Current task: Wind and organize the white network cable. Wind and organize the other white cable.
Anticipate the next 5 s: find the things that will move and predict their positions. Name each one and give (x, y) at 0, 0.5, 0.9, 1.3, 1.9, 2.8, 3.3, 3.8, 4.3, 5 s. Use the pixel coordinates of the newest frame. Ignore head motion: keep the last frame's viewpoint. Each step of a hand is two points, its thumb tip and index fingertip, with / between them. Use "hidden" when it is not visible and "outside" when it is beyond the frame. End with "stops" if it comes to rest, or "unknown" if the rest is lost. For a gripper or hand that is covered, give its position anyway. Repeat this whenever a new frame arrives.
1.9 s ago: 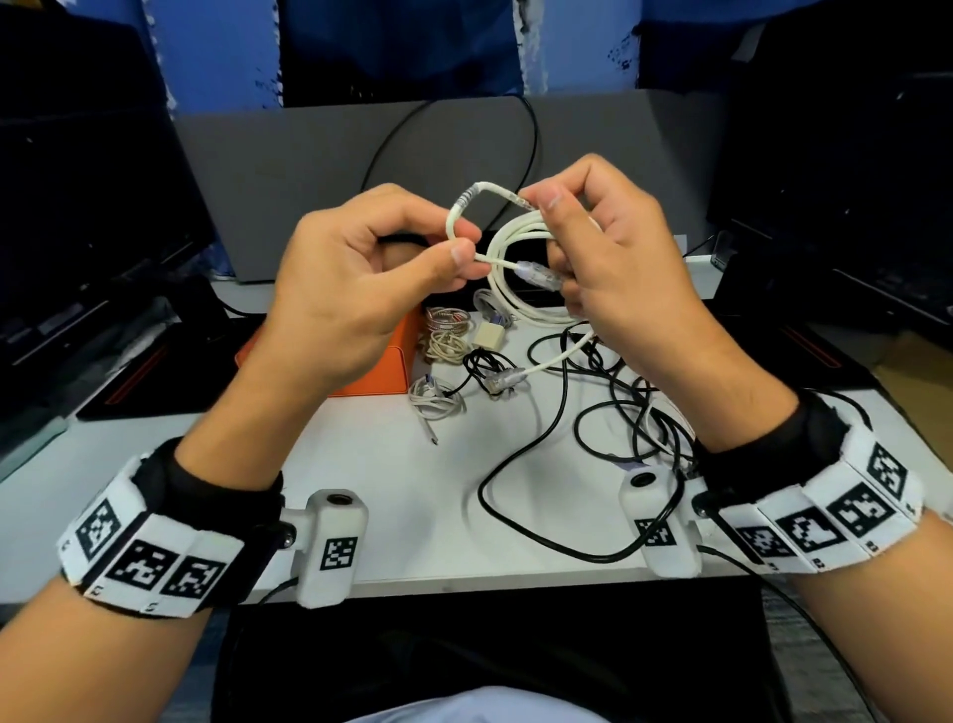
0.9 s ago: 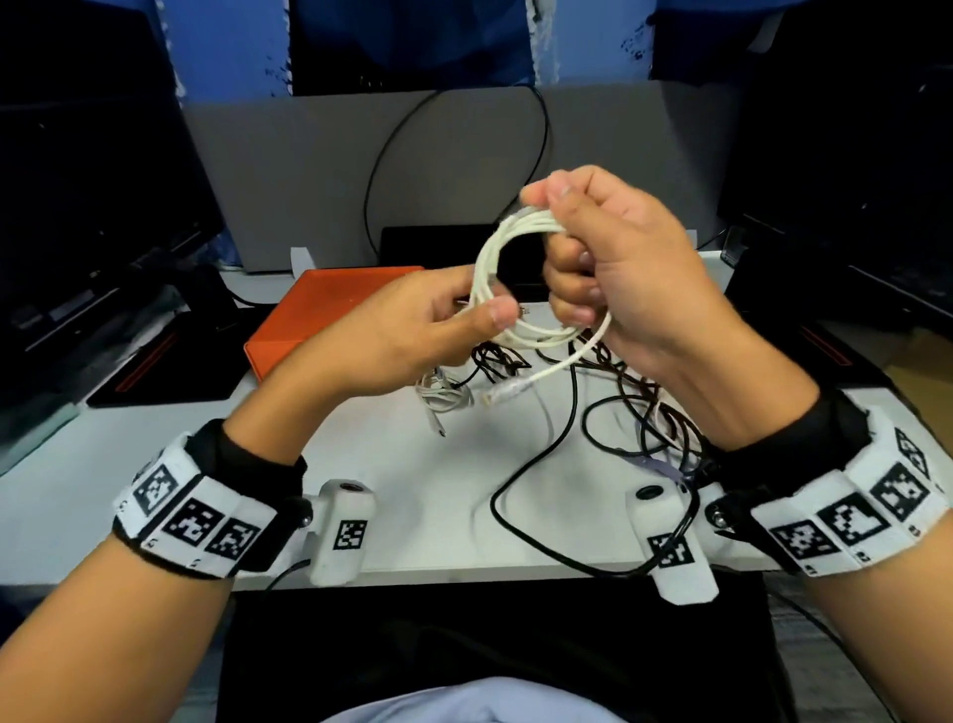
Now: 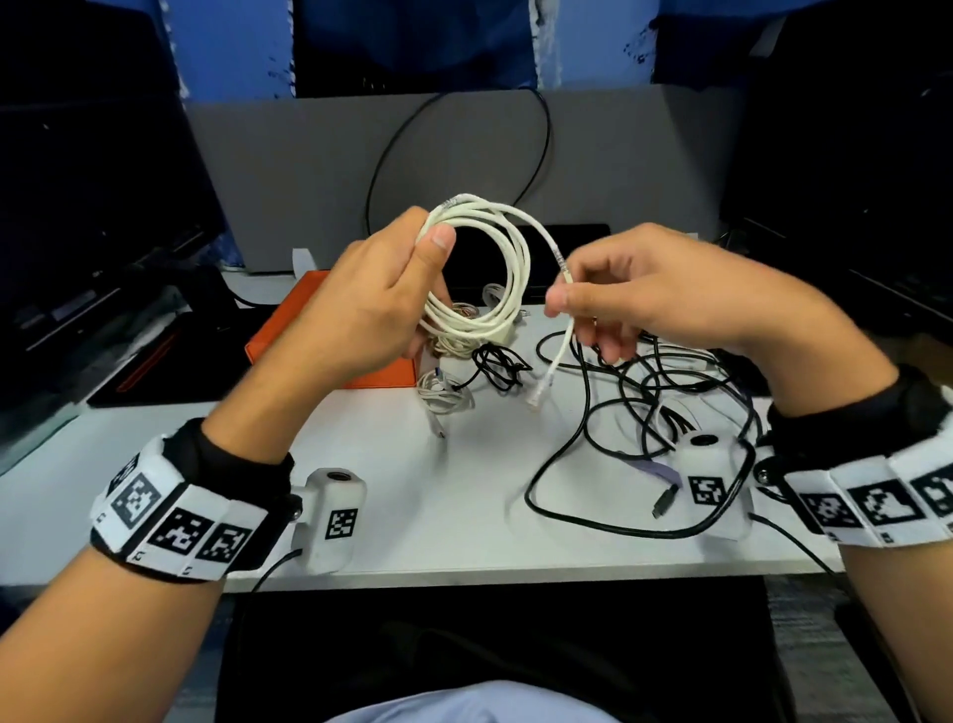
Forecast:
white network cable: (476, 271) (492, 268) (484, 253) (460, 258) (482, 258) (551, 247) (596, 211) (615, 253) (561, 302) (545, 322)
long black cable: (578, 429) (578, 429) (578, 429) (578, 429) (578, 429) (617, 349) (654, 346) (643, 345) (624, 359) (642, 350)
left hand: (451, 226)/(433, 282) (460, 225)/(456, 269) (450, 211)/(445, 260) (429, 218)/(438, 266) (451, 245)/(469, 267) (640, 417)/(611, 350) (668, 364)/(654, 367) (639, 321)/(626, 341) (671, 422)/(663, 416) (630, 412)/(627, 393)
right hand: (552, 297)/(568, 321) (530, 251)/(520, 278) (471, 282)/(502, 312) (520, 319)/(489, 310) (513, 287)/(483, 300) (569, 241)/(566, 255) (621, 212)/(623, 222) (629, 253)/(633, 264) (584, 293)/(577, 303) (701, 389)/(723, 379)

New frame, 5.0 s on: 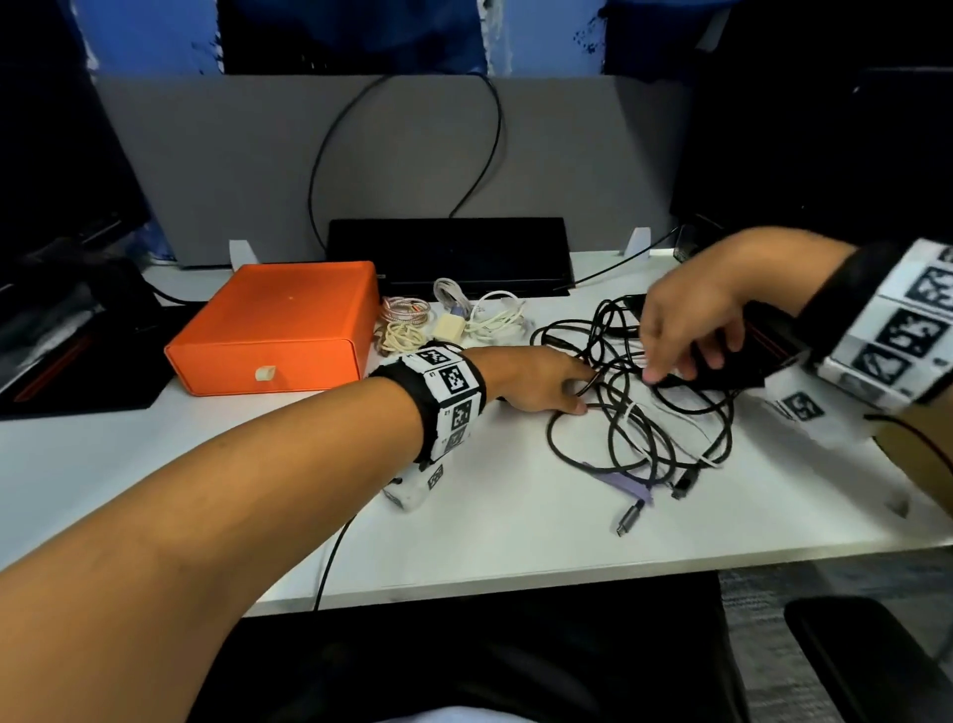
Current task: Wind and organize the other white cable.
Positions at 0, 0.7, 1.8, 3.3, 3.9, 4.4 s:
thin white USB cable: (664, 428) (664, 428) (664, 428) (655, 386) (687, 153) (457, 239)
long black cable: (590, 346) (564, 353) (557, 368) (589, 324) stops
left hand: (582, 409)/(580, 389) (493, 270)/(497, 257) (505, 343)/(490, 317) (575, 381)/(574, 398) (537, 104)/(544, 136) (419, 214)/(432, 241)
right hand: (648, 385)/(669, 375) (553, 304)/(562, 309) (524, 342)/(532, 342) (626, 372)/(637, 365) (672, 209)/(683, 221) (490, 269)/(489, 223)

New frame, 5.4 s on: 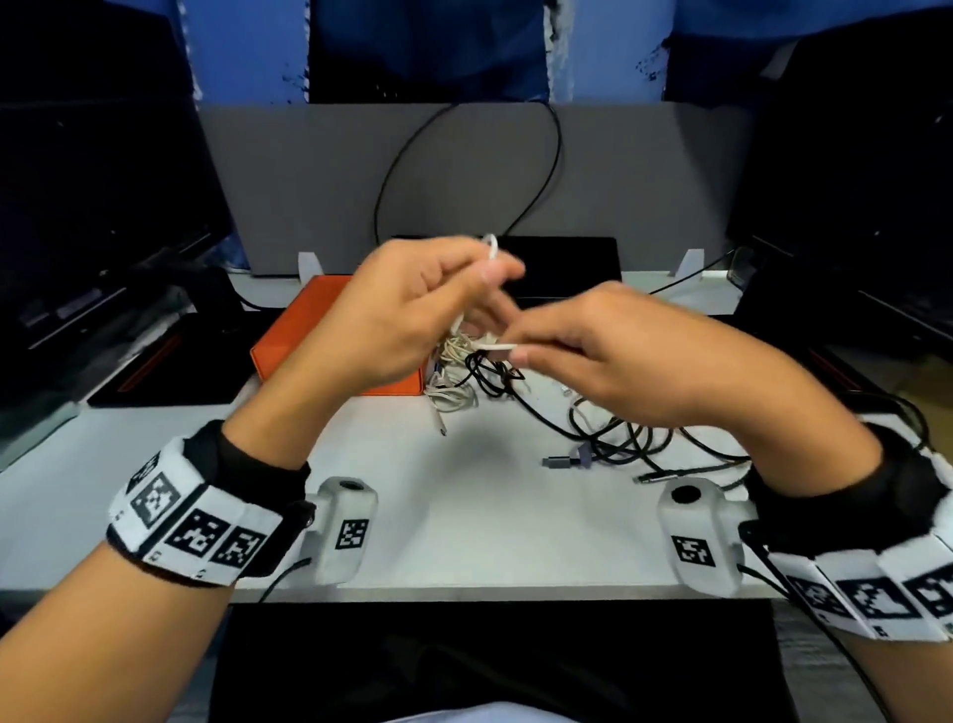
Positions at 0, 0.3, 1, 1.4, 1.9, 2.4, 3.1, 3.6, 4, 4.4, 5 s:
thin white USB cable: (479, 321) (490, 313) (464, 243) (500, 305) (493, 335) (436, 227) (468, 317) (502, 294) (507, 299) (514, 283) (503, 345)
left hand: (494, 262)/(520, 283) (507, 284)/(506, 343) (436, 204)/(500, 212) (500, 275)/(499, 308) (495, 297)/(504, 335) (416, 189)/(473, 189) (478, 305)/(496, 345) (493, 269)/(515, 287) (495, 277)/(516, 301) (500, 284)/(507, 287) (523, 336)/(486, 344)
right hand: (509, 355)/(521, 373) (508, 286)/(513, 302) (543, 267)/(508, 264) (504, 337)/(509, 356) (517, 273)/(515, 309) (481, 349)/(471, 371) (494, 294)/(509, 340) (526, 247)/(517, 295) (518, 253)/(535, 302) (528, 259)/(546, 296) (502, 289)/(507, 327)

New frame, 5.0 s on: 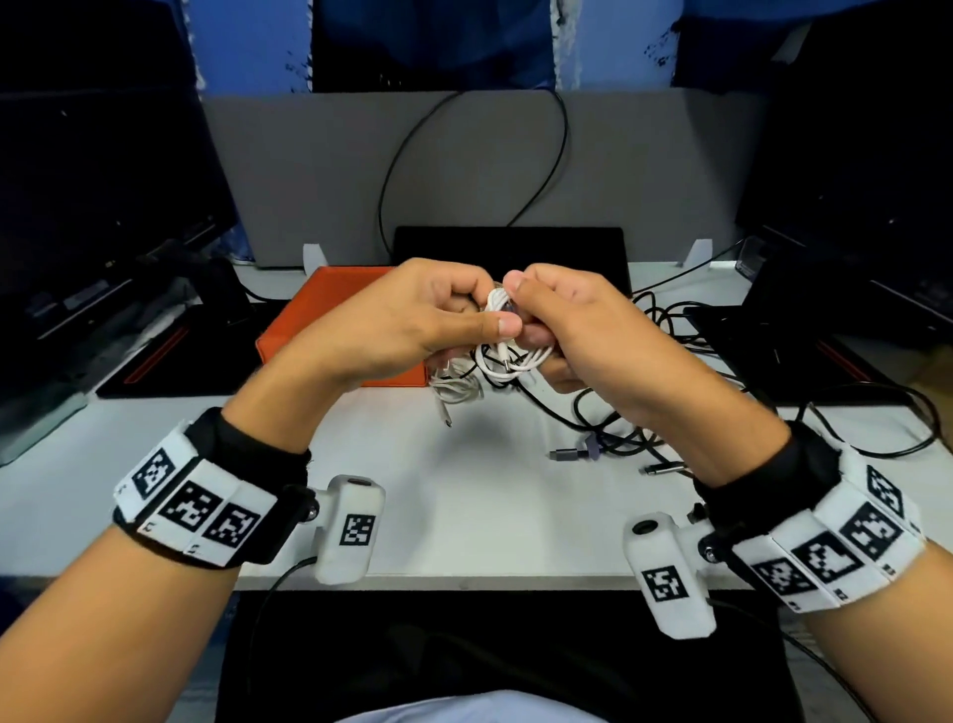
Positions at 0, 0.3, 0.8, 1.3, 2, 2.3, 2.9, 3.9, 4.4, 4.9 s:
thin white USB cable: (509, 335) (504, 313) (493, 282) (499, 301) (486, 295) (492, 298) (497, 284) (490, 282) (501, 294) (491, 281)
left hand: (529, 325)/(492, 334) (518, 305)/(462, 323) (493, 262)/(464, 280) (502, 266)/(495, 302) (480, 239)/(488, 257) (502, 247)/(511, 266) (492, 225)/(501, 263) (494, 240)/(484, 257) (499, 270)/(479, 321) (473, 279)/(471, 296)
right hand: (508, 278)/(513, 317) (510, 267)/(526, 316) (514, 255)/(523, 285) (521, 259)/(527, 287) (519, 272)/(536, 294) (529, 279)/(525, 316) (523, 251)/(511, 256) (478, 298)/(483, 292) (526, 268)/(518, 267) (529, 262)/(505, 257)

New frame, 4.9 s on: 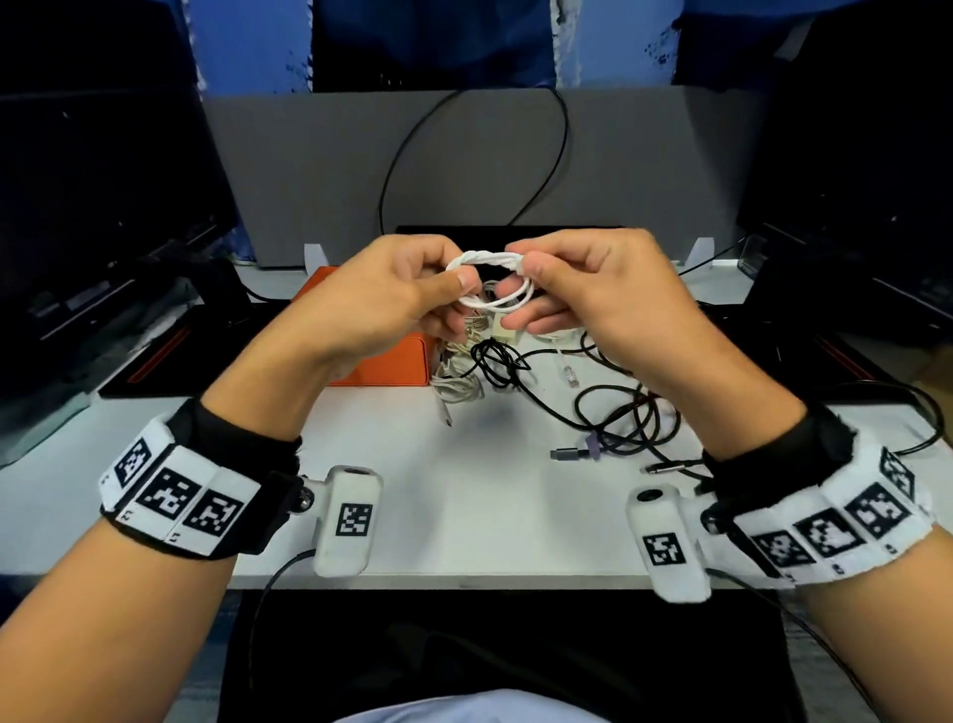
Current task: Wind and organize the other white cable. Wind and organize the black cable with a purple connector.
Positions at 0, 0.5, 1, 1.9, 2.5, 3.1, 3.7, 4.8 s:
thin white USB cable: (490, 280) (507, 293) (502, 300) (512, 290) (551, 340) (553, 329) stops
black cable with purple tie: (625, 417) (625, 417) (625, 417) (625, 417) (697, 425) (697, 423) (736, 394) (694, 249)
long black cable: (596, 355) (596, 355) (596, 355) (596, 355) (596, 355) (644, 355) (653, 345) (656, 339)
left hand: (472, 279)/(470, 295) (490, 309)/(495, 336) (474, 306)/(468, 333) (488, 283)/(491, 281) (522, 333)/(530, 334) (579, 419)/(571, 403) (647, 415)/(612, 400) (631, 191)/(618, 211)
right hand: (529, 261)/(504, 256) (530, 263)/(522, 266) (534, 277)/(536, 290) (550, 380)/(544, 356) (649, 432)/(620, 394) (637, 369)/(641, 371) (692, 328)/(708, 321) (661, 143)/(666, 119)

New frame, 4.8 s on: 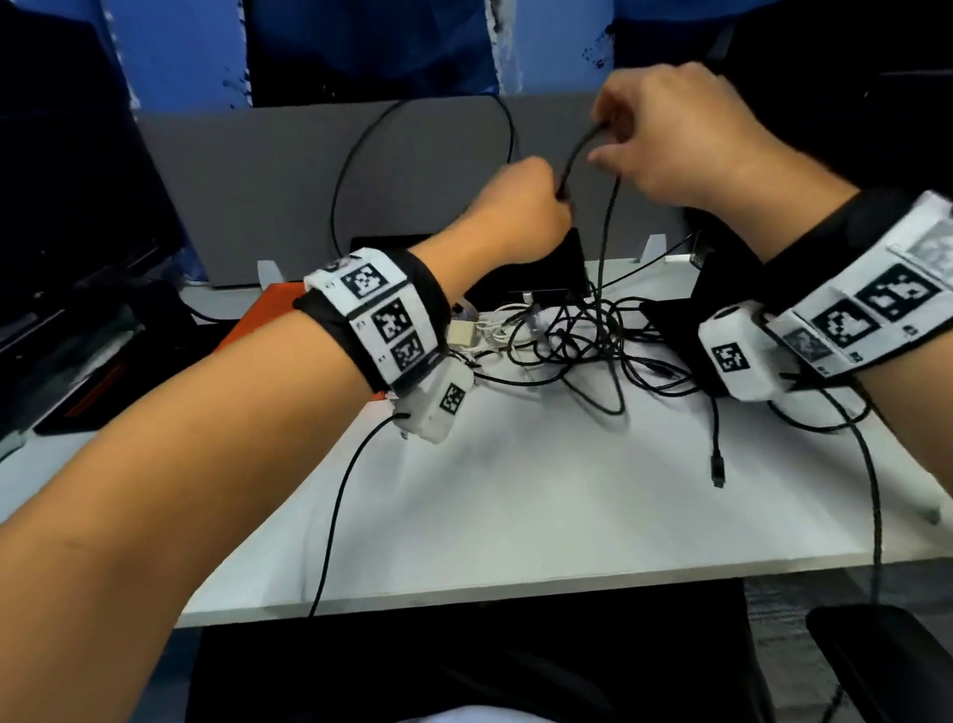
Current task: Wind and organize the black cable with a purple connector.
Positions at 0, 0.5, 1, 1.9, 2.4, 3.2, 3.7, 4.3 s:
black cable with purple tie: (608, 253) (576, 185) (546, 174) (481, 153) (479, 178) (442, 246) (446, 306) (420, 345)
left hand: (564, 196)/(554, 216) (514, 258)/(503, 290) (531, 151)/(535, 208) (410, 190)/(431, 211) (457, 110)/(441, 145) (451, 171)/(443, 212) (445, 272)/(454, 317) (379, 247)/(406, 256)

